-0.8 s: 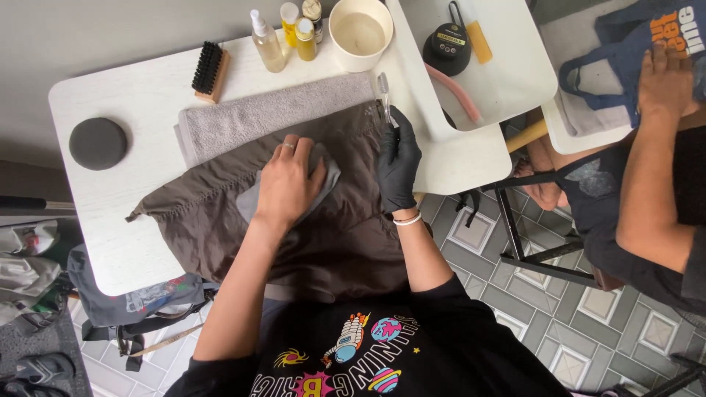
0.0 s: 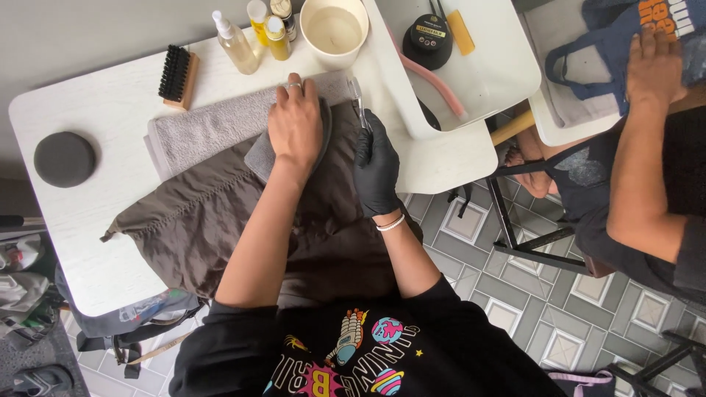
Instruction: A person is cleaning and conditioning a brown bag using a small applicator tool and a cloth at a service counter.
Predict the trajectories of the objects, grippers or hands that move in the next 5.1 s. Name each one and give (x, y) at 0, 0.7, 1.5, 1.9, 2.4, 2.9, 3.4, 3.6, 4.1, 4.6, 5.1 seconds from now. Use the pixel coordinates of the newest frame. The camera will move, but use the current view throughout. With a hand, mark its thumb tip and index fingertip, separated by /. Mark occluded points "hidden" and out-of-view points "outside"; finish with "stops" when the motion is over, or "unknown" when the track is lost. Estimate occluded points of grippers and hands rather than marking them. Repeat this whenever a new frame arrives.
gray cloth: (290, 143) (306, 139) (270, 172) (244, 180) (245, 181) (245, 180) (253, 177) (312, 165) (293, 156) (262, 183) (261, 184)
small clear toothbrush: (360, 107) (364, 106) (361, 106) (356, 134) (356, 146) (367, 137) (379, 120) (380, 116) (371, 118) (353, 135) (366, 139)
left hand: (307, 100)/(307, 94) (324, 99)/(329, 96) (292, 128)/(289, 134) (260, 131)/(258, 137) (261, 132)/(256, 136) (260, 131)/(256, 133) (274, 133)/(269, 130) (344, 125)/(340, 119) (314, 113)/(314, 112) (287, 143)/(281, 143) (287, 141)/(280, 142)
right hand: (366, 131)/(369, 114) (372, 136)/(371, 113) (367, 133)/(367, 114) (368, 155)/(363, 142) (366, 161)/(363, 155) (381, 158)/(374, 142) (389, 147)/(388, 126) (385, 147)/(384, 128) (378, 144)/(375, 124) (366, 153)/(364, 141) (380, 158)/(376, 148)

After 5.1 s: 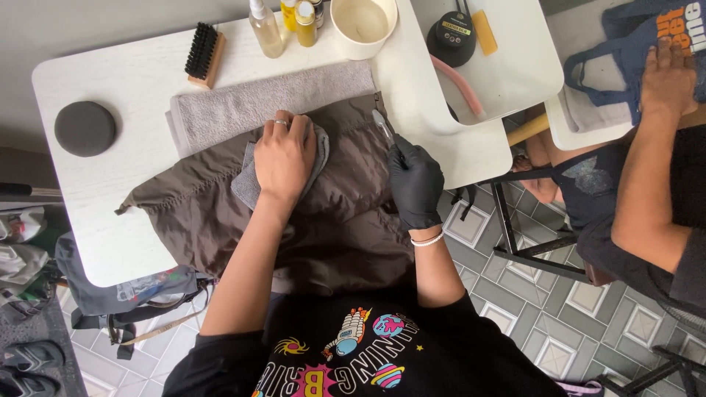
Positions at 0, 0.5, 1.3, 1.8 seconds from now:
gray cloth: (280, 167) (281, 167) (317, 152) (327, 137)
small clear toothbrush: (385, 130) (377, 135) (396, 99) (388, 102)
left hand: (309, 127)/(302, 126) (309, 126)/(301, 126) (348, 117)/(341, 111) (353, 100)/(351, 99)
right hand: (397, 150)/(395, 140) (390, 153)/(388, 142) (403, 128)/(402, 110) (395, 128)/(394, 112)

